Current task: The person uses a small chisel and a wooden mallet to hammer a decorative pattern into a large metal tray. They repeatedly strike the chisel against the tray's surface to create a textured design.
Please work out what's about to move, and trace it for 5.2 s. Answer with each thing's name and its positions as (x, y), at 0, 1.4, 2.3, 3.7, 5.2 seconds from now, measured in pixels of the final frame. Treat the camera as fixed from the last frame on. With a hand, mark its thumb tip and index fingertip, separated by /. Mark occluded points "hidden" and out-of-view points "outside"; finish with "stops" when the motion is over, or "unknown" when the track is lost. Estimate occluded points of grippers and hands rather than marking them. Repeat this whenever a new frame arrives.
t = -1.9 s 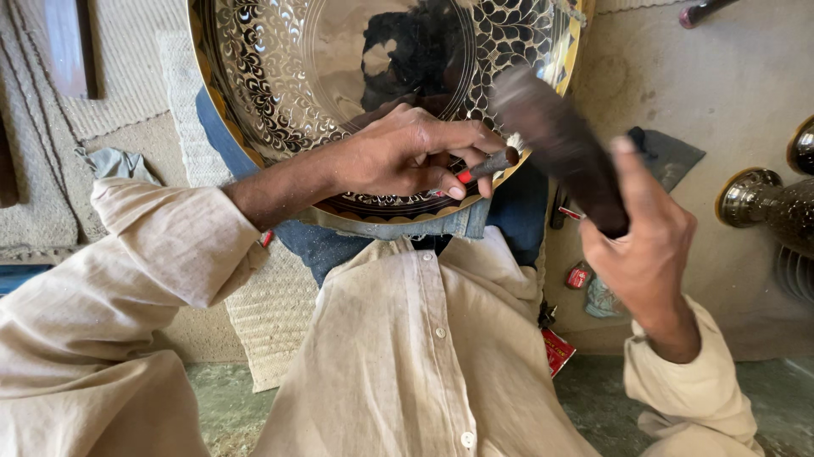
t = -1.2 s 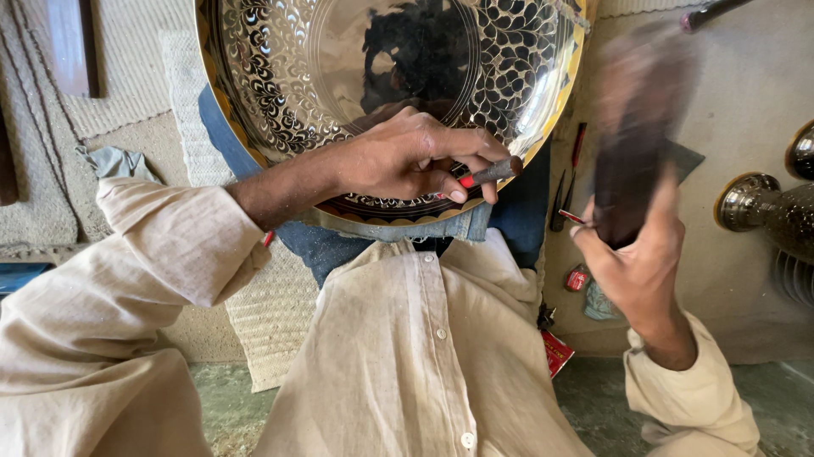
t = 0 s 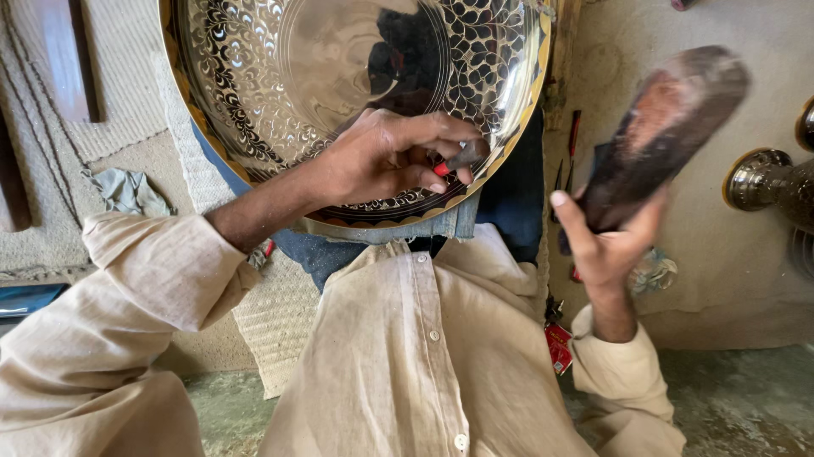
small metal chisel with red band: (460, 159) (458, 147) (456, 150) (448, 124) (448, 131)
dark wooden mallet: (653, 150) (562, 113) (594, 91) (545, 98) (517, 98)
left hand: (449, 187)/(483, 132) (449, 177)/(472, 119) (444, 179)/(471, 121) (440, 157)/(445, 92) (437, 159)/(448, 91)
right hand: (568, 198)/(646, 158) (560, 184)/(595, 97) (572, 178)/(596, 102) (575, 146)/(582, 66) (574, 148)/(590, 86)

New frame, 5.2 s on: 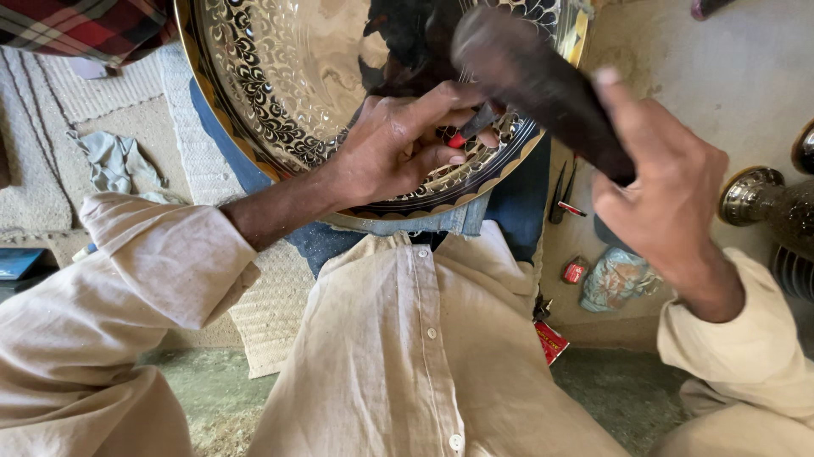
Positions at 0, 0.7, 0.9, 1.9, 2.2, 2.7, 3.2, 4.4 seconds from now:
small metal chisel with red band: (473, 126) (462, 109) (458, 103) (466, 104) (466, 105) (466, 106) (458, 79) (473, 120)
dark wooden mallet: (549, 95) (699, 87) (616, 77) (630, 83) (596, 82) (646, 85) (629, 151) (598, 119)
large round engraved metal tray: (378, 63) (378, 63) (378, 63) (378, 63) (378, 63) (378, 63) (381, 77) (374, 84)
left hand: (458, 154)/(478, 82) (451, 143)/(468, 77) (458, 136)/(467, 71) (457, 133)/(472, 70) (461, 132)/(468, 68) (448, 136)/(466, 76) (459, 118)/(463, 54) (456, 152)/(486, 93)
right hand: (602, 153)/(633, 90) (621, 144)/(712, 62) (605, 134)/(667, 52) (613, 144)/(608, 60) (613, 143)/(635, 45) (616, 142)/(628, 61) (536, 192)/(621, 164) (598, 164)/(639, 111)

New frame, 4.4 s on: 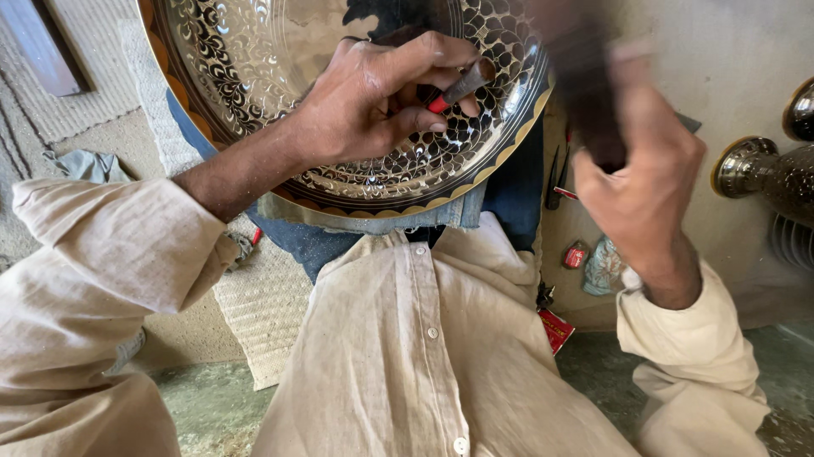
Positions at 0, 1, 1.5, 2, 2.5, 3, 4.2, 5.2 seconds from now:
small metal chisel with red band: (458, 89) (457, 87) (452, 89) (447, 78) (423, 62) (455, 144) (455, 172) (457, 173)
dark wooden mallet: (585, 79) (658, 66) (551, 59) (691, 38) (670, 126) (639, 190) (582, 174) (590, 176)
left hand: (442, 125)/(469, 56) (444, 122)/(465, 60) (439, 119)/(467, 50) (437, 111)/(452, 42) (427, 105)/(438, 32) (429, 174)/(484, 112) (426, 194)/(485, 152) (428, 191)/(484, 159)
right hand: (589, 129)/(627, 61) (597, 117)/(625, 49) (604, 110)/(635, 47) (603, 128)/(727, 32) (551, 170)/(635, 124) (537, 233)/(598, 195) (562, 216)/(632, 168) (567, 216)/(630, 163)

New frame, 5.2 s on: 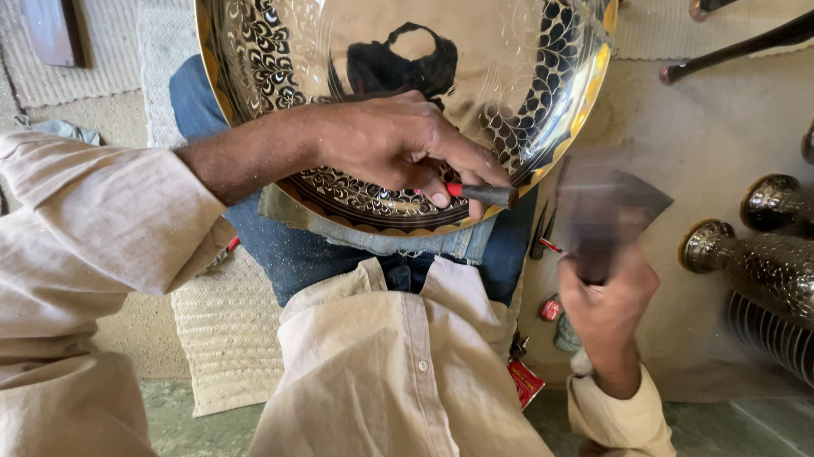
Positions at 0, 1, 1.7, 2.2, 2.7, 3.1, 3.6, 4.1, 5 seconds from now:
small metal chisel with red band: (478, 193) (487, 179) (488, 170) (484, 172) (489, 176) (492, 180) (491, 180) (455, 70) (451, 93)
dark wooden mallet: (594, 218) (590, 214) (641, 191) (562, 191) (649, 186) (647, 193) (563, 196) (620, 159) (577, 71)
large round engraved metal tray: (406, 74) (406, 74) (406, 74) (406, 74) (406, 74) (406, 74) (406, 74) (428, 48) (416, 55)
left hand: (445, 206)/(508, 183) (452, 195)/(521, 160) (452, 189)/(513, 153) (459, 192)/(511, 154) (460, 198)/(519, 155) (460, 196)/(519, 154) (469, 197)/(521, 160) (452, 113)/(461, 39) (451, 122)/(455, 64)
right hand: (567, 254)/(633, 212) (570, 252)/(650, 229) (567, 244)/(639, 196) (577, 236)/(628, 195) (576, 242)/(634, 199) (583, 246)/(638, 200) (578, 246)/(629, 188) (534, 217)/(583, 195) (626, 120)/(678, 41)

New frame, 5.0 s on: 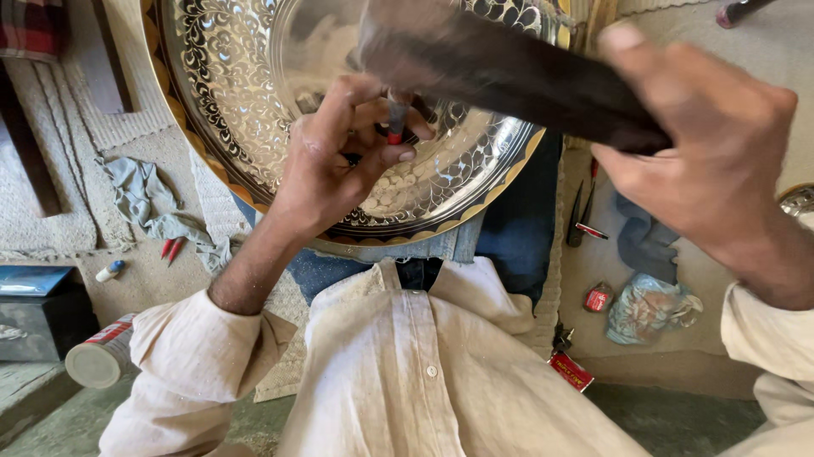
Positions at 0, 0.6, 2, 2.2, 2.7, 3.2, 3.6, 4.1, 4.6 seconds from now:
small metal chisel with red band: (397, 119) (396, 114) (403, 119) (407, 119) (401, 116) (411, 130) (411, 134) stops
dark wooden mallet: (521, 79) (568, 63) (583, 53) (577, 55) (601, 52) (679, 108) (529, 93) (553, 89) (521, 91)
left hand: (407, 145)/(392, 93) (409, 147)/(393, 85) (408, 144)/(399, 86) (410, 147)/(402, 86) (408, 144)/(397, 86) (409, 153)/(409, 98) (409, 158)/(415, 100) (403, 155)/(418, 102) (404, 161)/(420, 107)
right hand: (594, 117)/(613, 41) (595, 130)/(568, 35) (589, 129)/(556, 41) (590, 130)/(562, 32) (592, 128)/(584, 31) (591, 145)/(663, 50) (577, 150)/(573, 78) (571, 156)/(580, 74) (587, 145)/(556, 71)

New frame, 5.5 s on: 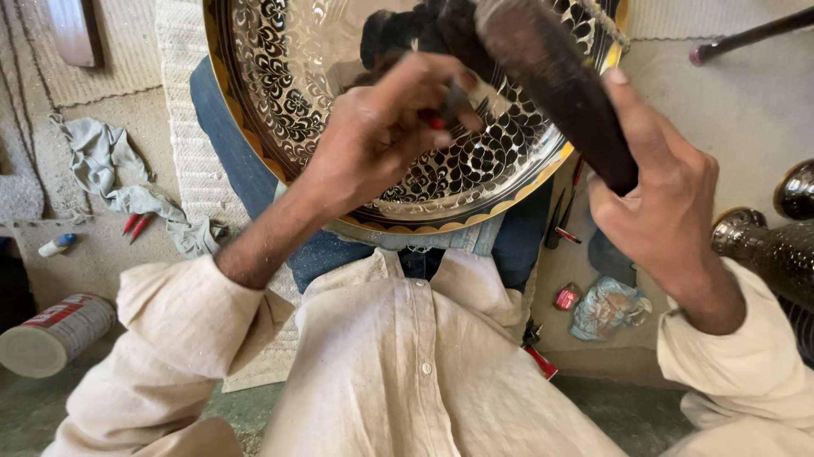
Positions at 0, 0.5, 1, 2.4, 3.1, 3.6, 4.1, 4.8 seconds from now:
small metal chisel with red band: (448, 107) (435, 127) (433, 133) (436, 131) (422, 114) (432, 122) (413, 132) (411, 127)
dark wooden mallet: (566, 91) (552, 107) (531, 113) (527, 102) (565, 84) (527, 98) (538, 100) (566, 79)
left hand: (441, 119)/(465, 81) (430, 147)/(436, 96) (437, 151)/(430, 117) (422, 145)/(446, 98) (423, 146)/(425, 94) (434, 146)/(432, 91) (420, 156)/(408, 100) (419, 155)/(409, 101)
right hand: (614, 167)/(624, 91) (621, 166)/(616, 96) (620, 158)/(628, 111) (607, 146)/(621, 53) (621, 149)/(625, 63) (621, 146)/(577, 76) (633, 124)/(586, 75) (602, 136)/(572, 64)

